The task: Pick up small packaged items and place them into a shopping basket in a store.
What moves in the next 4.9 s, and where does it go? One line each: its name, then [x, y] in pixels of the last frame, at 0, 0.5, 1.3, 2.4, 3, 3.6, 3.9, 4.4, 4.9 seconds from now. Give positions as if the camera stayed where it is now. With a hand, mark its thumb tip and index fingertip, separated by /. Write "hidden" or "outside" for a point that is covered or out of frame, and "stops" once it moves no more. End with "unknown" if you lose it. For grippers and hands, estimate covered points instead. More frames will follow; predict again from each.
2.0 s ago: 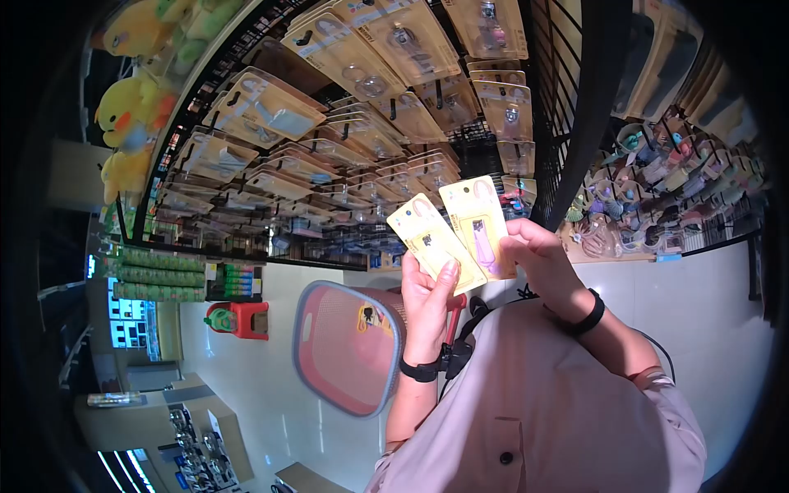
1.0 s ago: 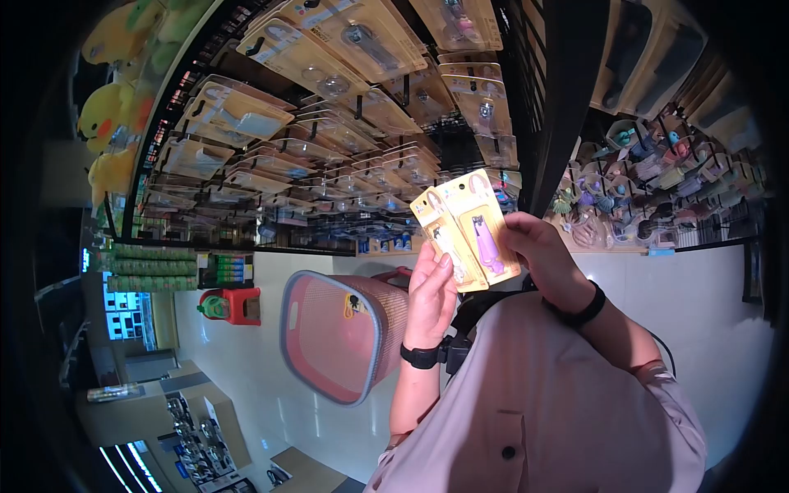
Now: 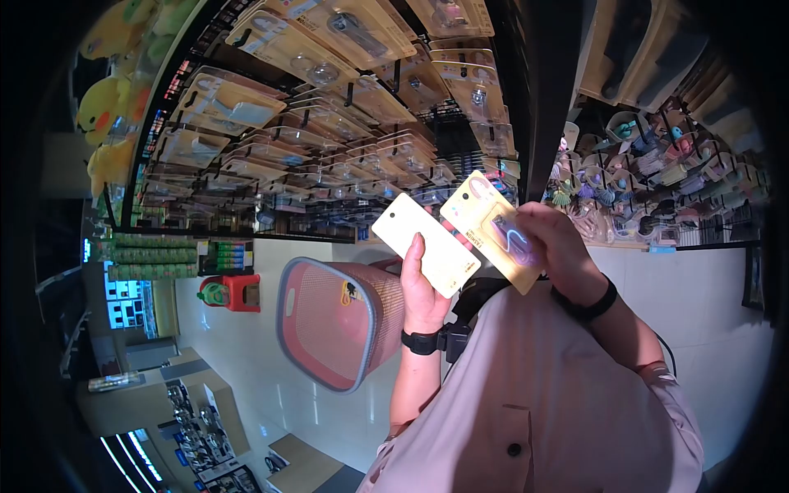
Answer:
yellow pack with pale nail clipper: [425, 244] [418, 251] [436, 264] [394, 243] [426, 237] [437, 244] [444, 238] [416, 182] [421, 150]
yellow pack with purple nail clipper: [496, 232] [492, 269] [481, 239] [431, 259] [469, 236] [474, 228] [481, 223] [503, 241] [504, 248]
left hand: [414, 236]/[432, 213] [412, 247]/[433, 219] [426, 255]/[445, 234] [399, 255]/[439, 233] [444, 236]/[442, 226] [422, 236]/[439, 218] [444, 229]/[429, 212] [454, 193]/[391, 178] [462, 162]/[394, 146]
right hand: [522, 217]/[510, 225] [507, 247]/[504, 260] [507, 229]/[494, 234] [476, 290]/[464, 278] [497, 253]/[493, 255] [501, 237]/[495, 240] [508, 229]/[500, 236] [526, 244]/[521, 253] [525, 252]/[520, 264]

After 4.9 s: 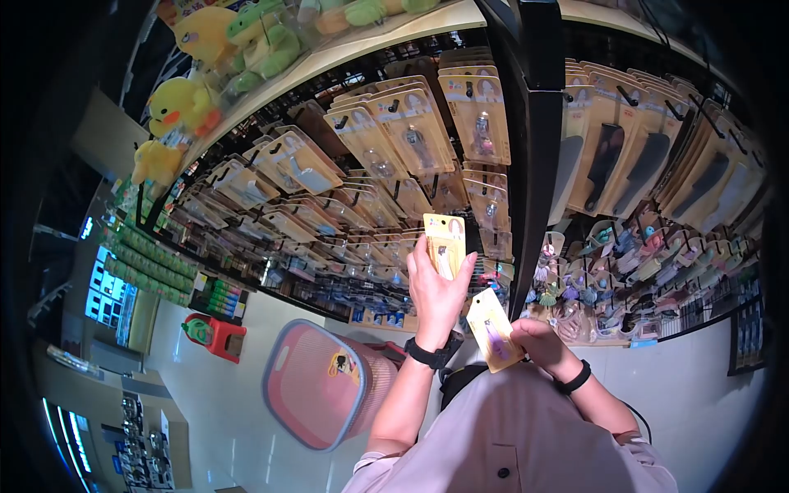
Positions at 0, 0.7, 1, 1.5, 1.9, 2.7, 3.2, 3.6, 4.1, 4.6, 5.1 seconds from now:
yellow pack with pale nail clipper: [445, 245] [440, 217] [444, 203] stops
yellow pack with purple nail clipper: [494, 330] [492, 329] [494, 328] [502, 317] [488, 310] [444, 233] [441, 230] [441, 233] [493, 330] [490, 319] [494, 314]
left hand: [472, 258]/[424, 238] [468, 229]/[417, 212] [472, 216]/[419, 198] [459, 252]/[440, 243] [480, 334]/[485, 324] [441, 253]/[449, 243] [436, 249]/[444, 243] [433, 255]/[439, 245] [471, 335]/[482, 336] [480, 342]/[500, 339] [489, 353]/[494, 333]
right hand: [511, 334]/[506, 344] [510, 334]/[508, 343] [513, 333]/[508, 341] [523, 326]/[519, 334] [511, 322]/[503, 327] [512, 334]/[503, 331] [516, 330]/[507, 327] [511, 329]/[501, 329] [512, 335]/[501, 315] [502, 320]/[500, 325] [504, 311]/[513, 323]

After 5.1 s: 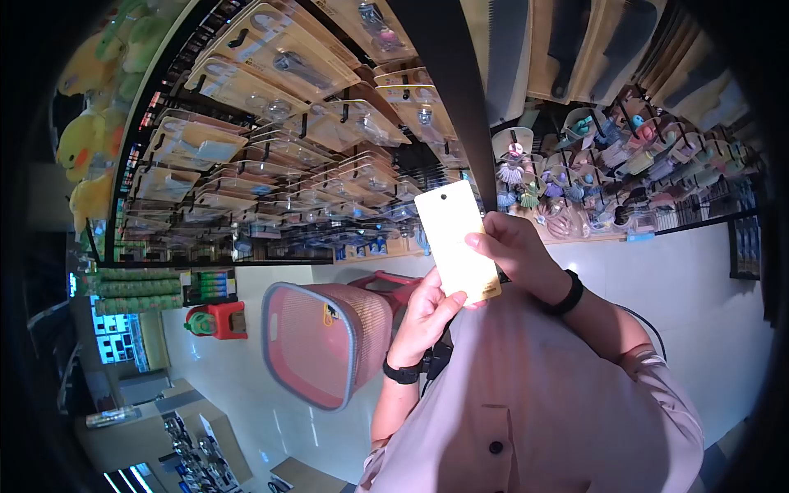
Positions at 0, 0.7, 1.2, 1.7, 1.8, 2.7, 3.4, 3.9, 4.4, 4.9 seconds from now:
yellow pack with purple nail clipper: [457, 244] [444, 218] [431, 227] [426, 237] [429, 238] [349, 189] [359, 153] [364, 131] stops
left hand: [461, 293]/[464, 264] [465, 256]/[463, 237] [415, 256]/[439, 247] [411, 265]/[422, 236] [413, 269]/[425, 232] [393, 213]/[342, 186] [393, 173]/[335, 154] [398, 150]/[337, 136] [382, 285]/[349, 282] [384, 385]/[364, 388]
right hand: [468, 239]/[484, 251] [476, 263]/[483, 264] [470, 264]/[479, 271] [466, 260]/[457, 269] [469, 264]/[460, 274] [604, 464]/[552, 461] outside/[613, 484] outside/[550, 471] [486, 400]/[484, 390] [403, 389]/[402, 390]

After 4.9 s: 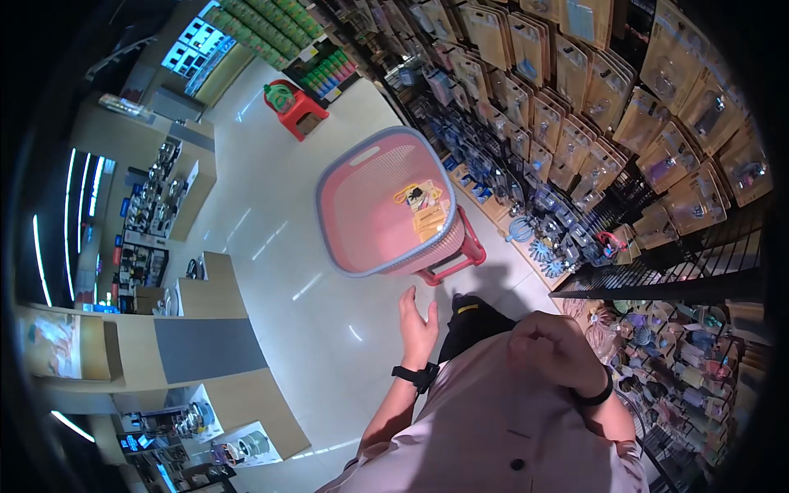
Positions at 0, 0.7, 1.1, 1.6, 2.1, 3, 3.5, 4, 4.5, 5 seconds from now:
stack of yellow carded packs: [428, 222] [428, 222] [428, 222] [428, 222] [428, 222] [428, 222] [428, 222] [440, 228] [441, 240] [430, 226]
left hand: [433, 304]/[413, 288] [352, 307]/[347, 298] [353, 301]/[351, 293] [365, 303]/[360, 297] [329, 271]/[320, 265] [425, 215]/[424, 205] [434, 228]/[435, 213] [434, 237]/[432, 217] [440, 248]/[442, 238] [433, 233]/[440, 233]
right hand: [523, 346]/[519, 346] [406, 322]/[402, 330] [388, 315]/[389, 324] [419, 268]/[420, 281] [436, 250]/[432, 255] [422, 385]/[421, 393] [414, 383]/[416, 390] [415, 382]/[417, 388] [412, 381]/[414, 387] [409, 382]/[411, 388]

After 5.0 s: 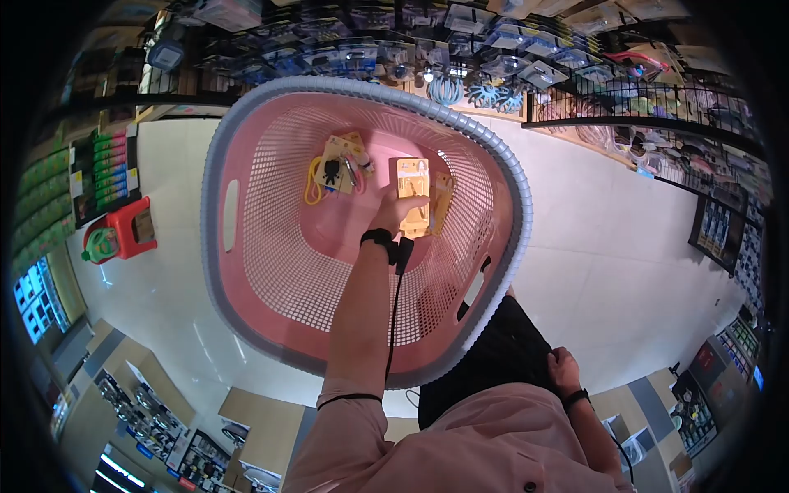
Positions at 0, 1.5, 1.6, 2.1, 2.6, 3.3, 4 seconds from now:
stack of yellow carded packs: [412, 195] [353, 230] [339, 268] [598, 447] [664, 424] [356, 235] [424, 192]
yellow pack with metal grooming tool: hidden hidden hidden hidden hidden [650, 312] [629, 291]
left hand: [426, 199]/[426, 188] [370, 230]/[370, 207] [354, 272]/[353, 237] [594, 445]/[596, 409] [665, 424]/[671, 390] [378, 234]/[365, 215] [407, 197]/[384, 176]
right hand: [552, 355]/[555, 354] [549, 340]/[551, 334] [550, 334]/[550, 324] [634, 428]/[609, 424] [678, 417]/[668, 397] [648, 322]/[634, 290] [622, 309]/[615, 281]

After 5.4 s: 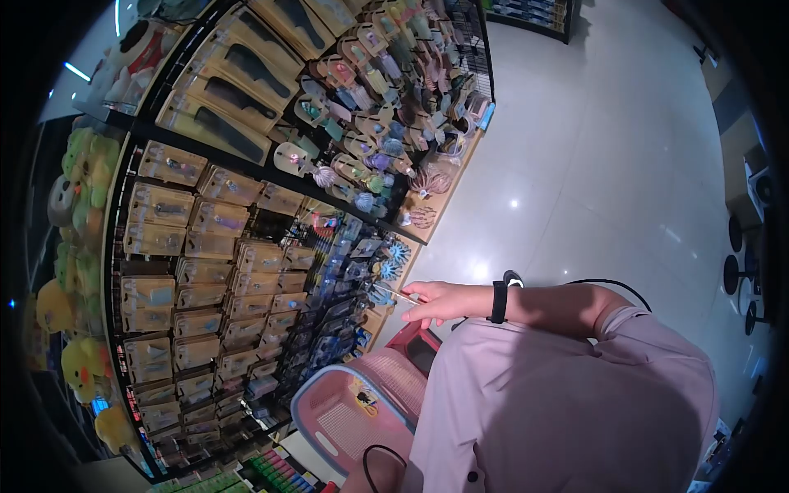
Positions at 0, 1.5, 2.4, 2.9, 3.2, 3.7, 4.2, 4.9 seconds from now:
yellow pack with metal grooming tool: [399, 295] [416, 309] [401, 318] [397, 323] [388, 323] stops
left hand: outside [457, 343]/[426, 326] [420, 349]/[421, 335] [405, 353]/[415, 339] [399, 351]/[410, 339] [403, 348]/[412, 338] [396, 346]/[407, 339] [391, 343]/[396, 338]
right hand: [403, 317]/[402, 299] [409, 332]/[407, 301] [415, 323]/[411, 319] [410, 329]/[403, 325] [420, 340]/[405, 334] [425, 339]/[412, 336] stops

